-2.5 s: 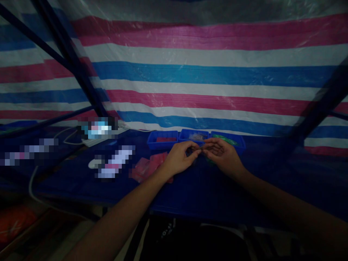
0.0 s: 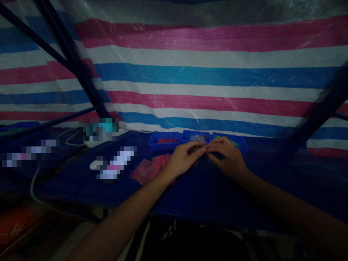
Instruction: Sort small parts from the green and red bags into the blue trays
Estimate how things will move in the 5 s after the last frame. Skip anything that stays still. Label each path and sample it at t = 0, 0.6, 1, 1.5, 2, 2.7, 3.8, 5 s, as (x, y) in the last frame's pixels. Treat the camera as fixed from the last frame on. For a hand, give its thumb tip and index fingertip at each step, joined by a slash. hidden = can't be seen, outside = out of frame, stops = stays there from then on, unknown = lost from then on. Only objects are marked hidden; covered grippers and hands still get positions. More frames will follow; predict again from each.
small clear plastic bag: (206, 149) (197, 152) (194, 155) (203, 155) (202, 146) hidden hidden hidden
small clear plastic bag: hidden hidden hidden hidden hidden (192, 160) (192, 162) (202, 145)
left hand: (205, 150)/(207, 145) (201, 150)/(201, 145) (194, 145)/(200, 142) (203, 156)/(202, 148) (203, 150)/(202, 146) (188, 138)/(186, 134) (194, 142)/(195, 141) (200, 149)/(202, 149)
right hand: (209, 153)/(204, 152) (207, 157)/(199, 150) (205, 161)/(198, 158) (206, 154)/(203, 148) (207, 152)/(208, 145) (205, 154)/(204, 149) (198, 172)/(189, 167) (208, 150)/(208, 146)

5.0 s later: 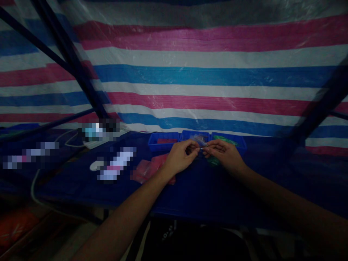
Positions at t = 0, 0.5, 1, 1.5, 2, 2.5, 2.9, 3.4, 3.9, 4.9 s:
left hand: (198, 149)/(201, 149) (199, 149)/(202, 145) (201, 153)/(203, 153) (201, 152)/(201, 153) (200, 149)/(202, 150) (200, 149)/(201, 147) (200, 150)/(201, 149) (201, 146)/(200, 143) (199, 150)/(201, 150) (194, 145)/(195, 134)
right hand: (207, 149)/(207, 146) (207, 148)/(206, 147) (206, 152)/(204, 150) (204, 153)/(206, 154) (207, 149)/(206, 145) (207, 150)/(208, 146) (206, 152)/(205, 149) (209, 147)/(211, 145) (206, 153)/(204, 148) (202, 166)/(195, 159)

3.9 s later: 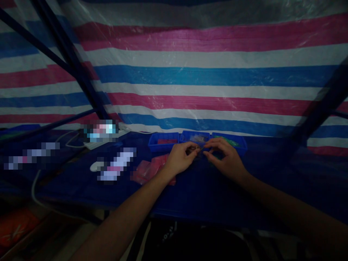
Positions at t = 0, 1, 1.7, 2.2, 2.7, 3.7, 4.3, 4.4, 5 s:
small clear plastic bag: hidden hidden (201, 154) (203, 153) (204, 147) (201, 143) (200, 151) stops
left hand: (200, 151)/(202, 151) (194, 146)/(196, 135) (199, 151)/(201, 142) (204, 153)/(205, 156) (203, 151)/(205, 152) (202, 151)/(198, 146) (199, 150)/(200, 147) (201, 152)/(200, 149) (200, 152)/(203, 149)
right hand: (206, 154)/(204, 148) (203, 167)/(195, 160) (208, 156)/(202, 155) (207, 154)/(204, 147) (207, 150)/(208, 144) (207, 151)/(208, 138) (209, 153)/(205, 150) (209, 152)/(206, 147) (208, 154)/(204, 150)

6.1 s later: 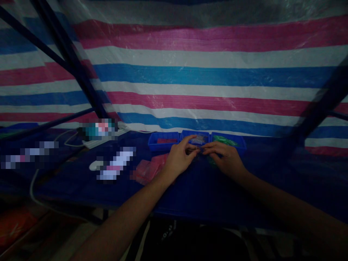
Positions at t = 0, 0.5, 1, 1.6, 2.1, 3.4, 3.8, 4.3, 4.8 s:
small clear plastic bag: hidden hidden (194, 155) (200, 149) (201, 148) (198, 151) (199, 153) (200, 149) (202, 149)
left hand: (199, 152)/(199, 136) (200, 160)/(200, 153) (194, 157)/(197, 154) (196, 153)/(200, 143) (200, 150)/(202, 150) (198, 150)/(202, 146) (198, 152)/(199, 149) (199, 150)/(197, 145) (200, 149)/(202, 146)
right hand: (210, 153)/(202, 153) (205, 149)/(200, 136) (207, 150)/(201, 142) (207, 148)/(206, 145) (205, 154)/(205, 147) (204, 156)/(201, 150) (207, 151)/(205, 148) (206, 151)/(206, 147) (206, 154)/(204, 147)

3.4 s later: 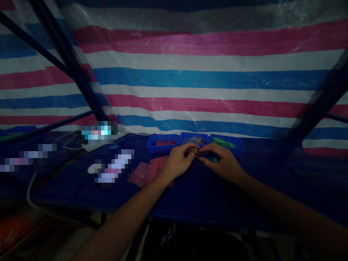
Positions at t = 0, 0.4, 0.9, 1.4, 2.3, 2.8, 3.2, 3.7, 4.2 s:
small clear plastic bag: (196, 154) (197, 155) (199, 151) (200, 152) (200, 155) (199, 157) (201, 152) (201, 145) (198, 138)
left hand: (197, 152)/(201, 148) (197, 154)/(198, 151) (197, 152)/(195, 147) (199, 152)/(201, 148) (201, 156)/(201, 150) (199, 157)/(201, 150) (199, 156)/(200, 154) (199, 152)/(200, 142) (194, 142)/(198, 134)
right hand: (202, 159)/(200, 153) (205, 153)/(203, 151) (205, 153)/(205, 149) (205, 156)/(203, 149) (206, 164)/(198, 159) (206, 161)/(198, 156) (204, 157)/(201, 148) (205, 150)/(203, 144) (202, 142)/(204, 130)

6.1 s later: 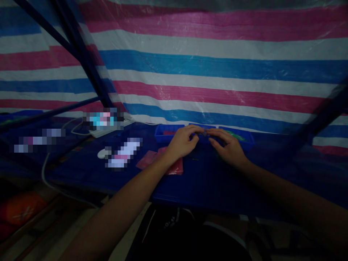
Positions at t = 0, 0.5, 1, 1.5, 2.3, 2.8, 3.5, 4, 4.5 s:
left hand: (197, 136)/(208, 134) (195, 154)/(197, 146) (190, 144)/(199, 140) (198, 131)/(199, 129) (206, 140)/(204, 133) (205, 138)/(205, 133) (207, 139)/(206, 134) (209, 142)/(210, 132) (208, 140)/(208, 129)
right hand: (212, 140)/(207, 134) (204, 145)/(199, 134) (200, 167)/(190, 168) (209, 146)/(200, 136) (217, 139)/(213, 135) (218, 138)/(213, 134) (217, 142)/(212, 137) (214, 143)/(207, 136) (214, 138)/(214, 129)

